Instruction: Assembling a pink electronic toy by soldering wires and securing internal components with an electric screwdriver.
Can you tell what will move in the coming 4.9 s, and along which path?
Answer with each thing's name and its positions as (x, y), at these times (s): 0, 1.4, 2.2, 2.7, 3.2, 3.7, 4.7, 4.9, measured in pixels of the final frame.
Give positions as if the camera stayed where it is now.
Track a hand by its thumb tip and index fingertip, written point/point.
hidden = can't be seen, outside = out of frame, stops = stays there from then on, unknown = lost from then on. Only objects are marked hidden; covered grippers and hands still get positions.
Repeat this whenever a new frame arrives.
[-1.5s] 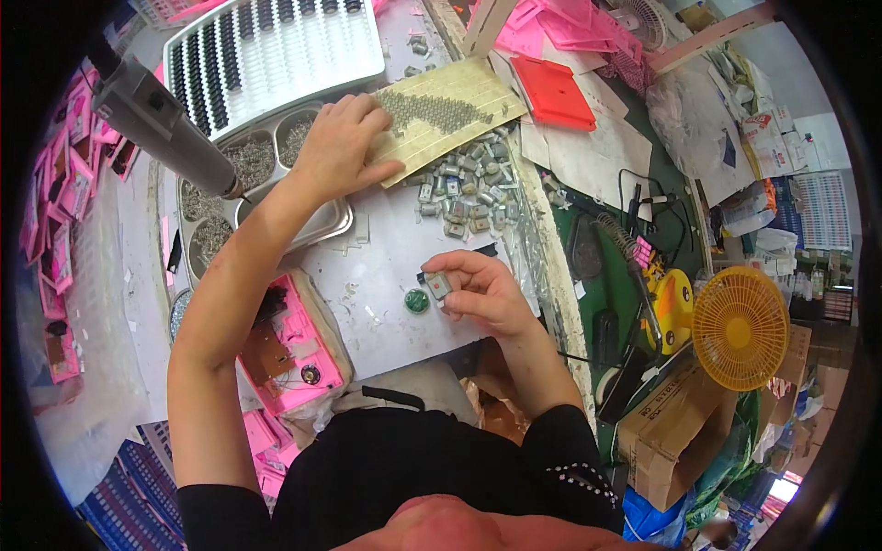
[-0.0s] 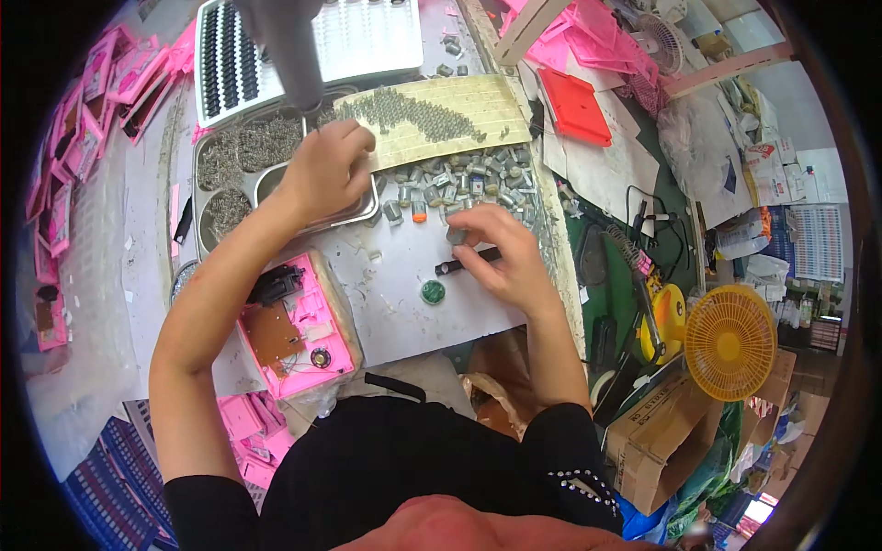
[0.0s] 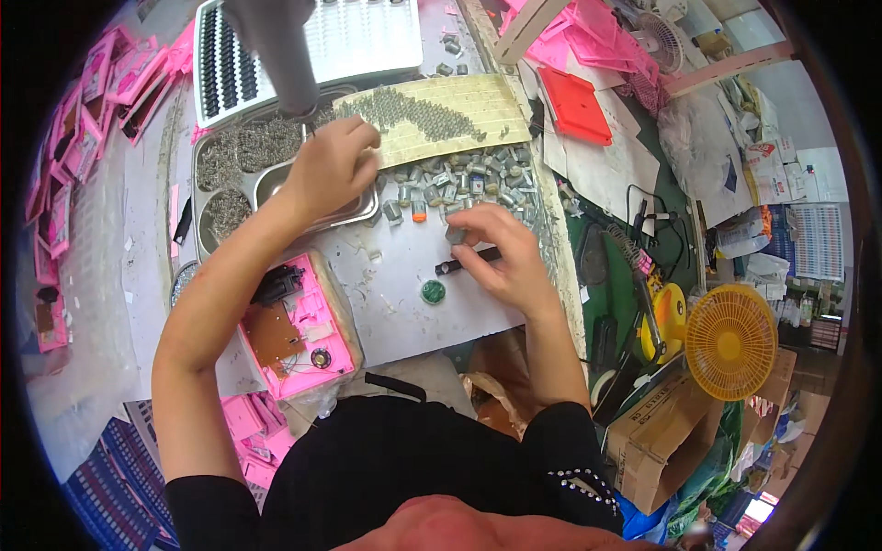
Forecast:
small silver motor: (456, 236) (451, 283) (367, 356) (337, 366) (321, 345) (329, 298) (319, 301) (318, 301)
left hand: (372, 158)/(372, 146) (344, 361)/(343, 350) (350, 373)/(332, 348) (330, 373)/(320, 368) (290, 352)/(276, 339) (259, 325)/(251, 317) (267, 338)/(255, 338) (284, 343)/(271, 342)
right hand: (456, 252)/(449, 223) (450, 294)/(449, 270) (369, 373)/(357, 339) (352, 373)/(333, 361) (348, 351)/(322, 339) (348, 307)/(327, 287) (335, 300)/(322, 290) (333, 300)/(321, 288)

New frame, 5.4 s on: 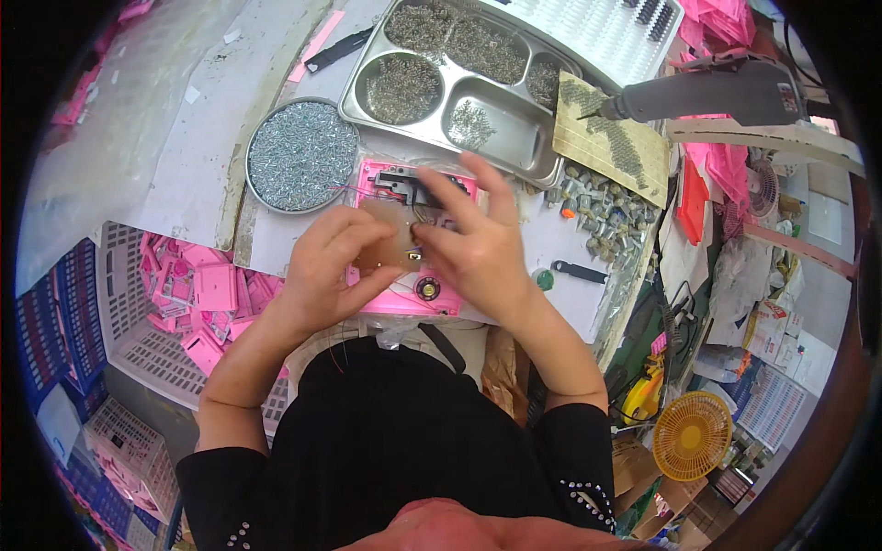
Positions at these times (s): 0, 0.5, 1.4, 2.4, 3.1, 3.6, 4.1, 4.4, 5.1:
black soldering iron: (670, 358) (670, 358) (670, 358) (670, 395) (546, 304) (537, 307) (550, 308) (561, 302) (552, 293)
left hand: (388, 264)/(388, 237) (447, 227)/(456, 213) (439, 220)/(439, 223) (436, 238)/(438, 230) (435, 238)/(438, 234) (436, 238)/(439, 233) (437, 238)/(439, 233) (440, 239)/(440, 232) (444, 228)/(441, 227)
right hand: (430, 242)/(425, 227) (472, 232)/(479, 220) (457, 229)/(465, 219) (676, 392)/(671, 397) (490, 310)/(507, 296) (480, 310)/(499, 299) (492, 310)/(512, 300) (499, 304)/(520, 296) (486, 295)/(507, 286)

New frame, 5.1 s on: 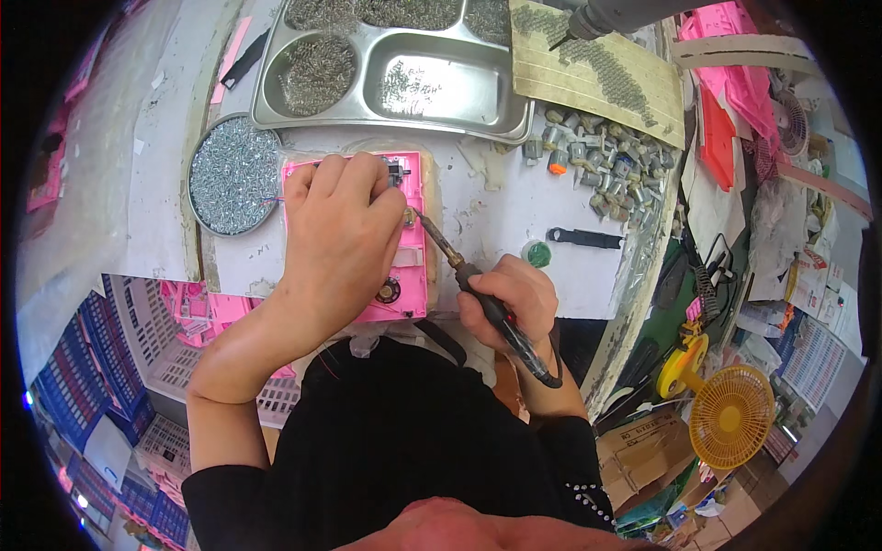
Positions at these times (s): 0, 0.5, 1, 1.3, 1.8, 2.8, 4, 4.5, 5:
black soldering iron: (491, 303) (482, 306) (513, 308) (518, 312) (523, 312) (295, 223) (407, 296) (399, 293) (400, 293)
left hand: (392, 217)/(386, 218) (395, 216)/(388, 210) (389, 216)/(386, 208) (390, 214)/(386, 207) (309, 222)/(296, 193) (355, 207)/(354, 195) (352, 215)/(339, 217) stops
right hand: (458, 287)/(475, 277) (454, 287)/(465, 280) (481, 289)/(501, 279) (488, 291)/(510, 280) (497, 286)/(521, 277) (365, 196)/(368, 131) (430, 280)/(437, 258) (431, 273)/(427, 254) (428, 276)/(435, 250)

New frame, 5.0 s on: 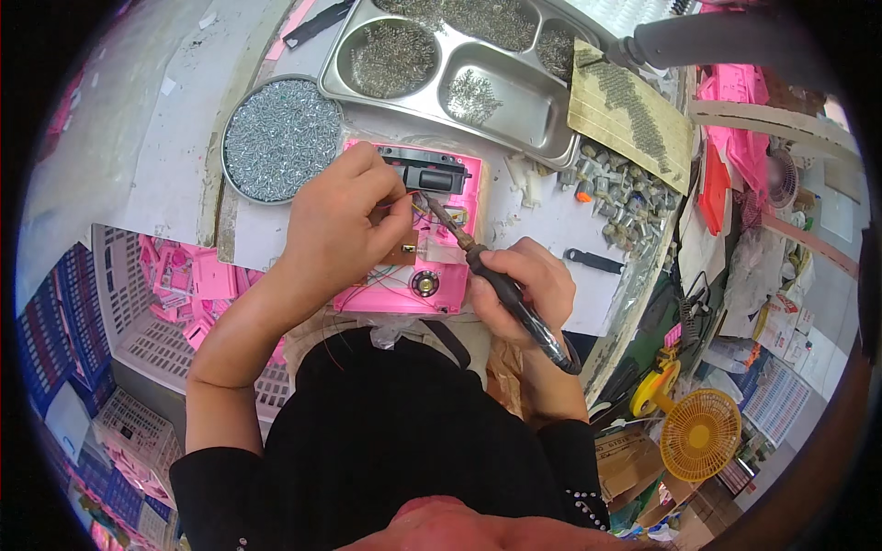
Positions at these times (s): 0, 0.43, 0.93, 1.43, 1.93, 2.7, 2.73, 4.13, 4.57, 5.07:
black soldering iron: (499, 284) (502, 286) (508, 286) (503, 278) (501, 276) (545, 296) (550, 297) (550, 334) (540, 325) (562, 330)
left hand: (400, 202)/(390, 198) (399, 200)/(389, 199) (404, 201)/(392, 201) (400, 198)/(392, 198) (399, 197)/(393, 197) (403, 200)/(392, 197) (402, 200)/(393, 195) (415, 266)/(417, 257) (411, 268)/(416, 258) (410, 274)/(421, 262)
right hand: (472, 275)/(488, 252) (472, 277)/(489, 255) (477, 277)/(491, 253) (474, 266)/(480, 246) (473, 267)/(484, 246) (506, 281)/(525, 259) (509, 281)/(529, 260) (495, 331)/(502, 307) (490, 326)/(495, 303) (513, 326)/(523, 305)

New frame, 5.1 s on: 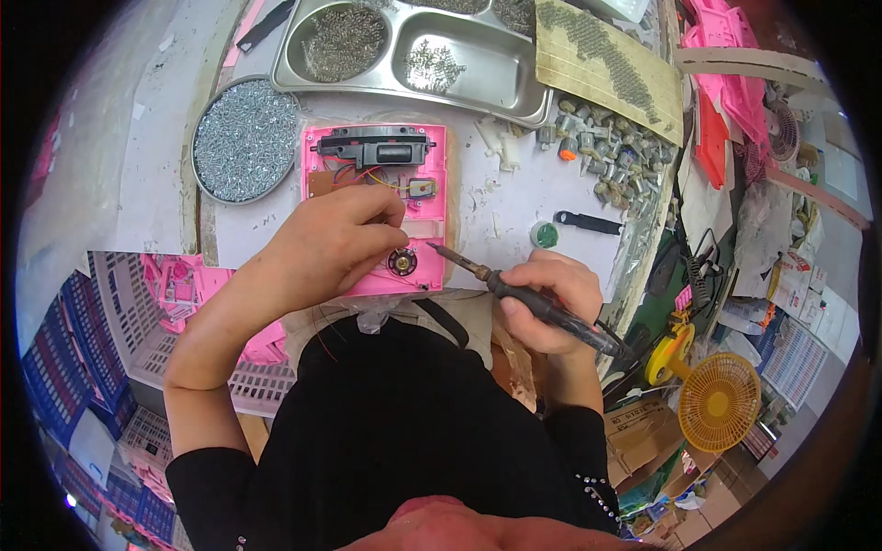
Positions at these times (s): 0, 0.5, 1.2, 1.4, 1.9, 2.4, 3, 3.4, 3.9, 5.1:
black soldering iron: (529, 298) (527, 303) (512, 305) (591, 304) (700, 367) (698, 321) stops
left hand: (387, 254)/(396, 241) (393, 253)/(400, 243) (390, 254)/(399, 245) (385, 253)/(391, 243) (377, 245)/(387, 236) (369, 257)/(388, 239) (379, 260)/(395, 232) (400, 251)/(422, 190) (404, 243)/(424, 190) (374, 249)/(389, 213)
right hand: (500, 298)/(506, 274) (498, 305)/(505, 280) (487, 309)/(492, 281) (573, 311)/(587, 289) (704, 354)/(704, 362) (618, 285)/(622, 267) (422, 190)/(446, 194) (439, 188)/(448, 191) (429, 212)/(443, 196) (684, 87)/(685, 86)

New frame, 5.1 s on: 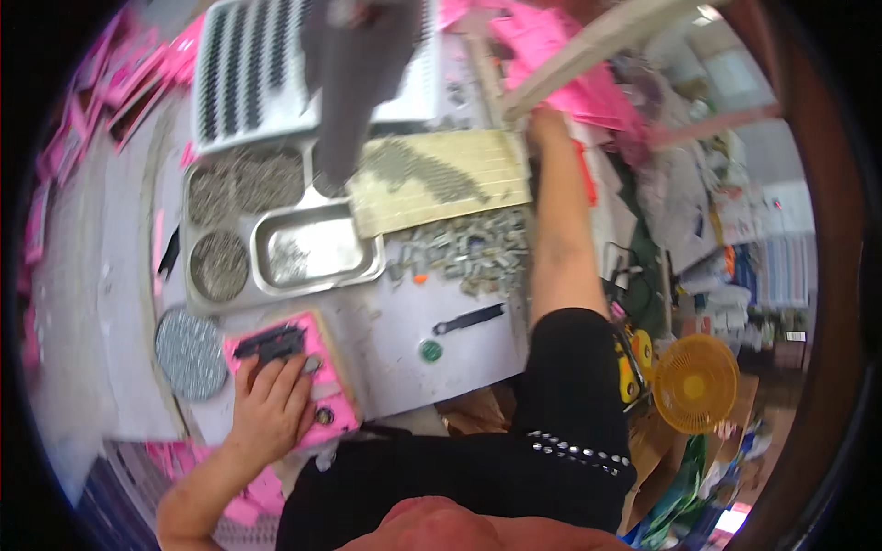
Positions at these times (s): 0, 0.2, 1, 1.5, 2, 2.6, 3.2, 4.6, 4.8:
pink plastic toy back cover: hidden hidden (465, 302) (262, 354) (282, 390) (283, 389) (282, 388) (277, 405) (277, 405)
left hand: (304, 409)/(300, 382) (304, 407)/(297, 380) (261, 396)/(249, 371) (249, 380)/(207, 323) (266, 407)/(230, 362) (269, 412)/(241, 380) (273, 417)/(245, 381) (174, 344)/(170, 356) (173, 376)/(173, 386)
right hand: (519, 120)/(521, 117) (528, 112)/(542, 114) (517, 328)/(529, 291) (326, 353)/(331, 285) (329, 393)/(319, 344) (327, 398)/(308, 354) (329, 395)/(324, 336) (195, 358)/(177, 352) (204, 344)/(202, 336)

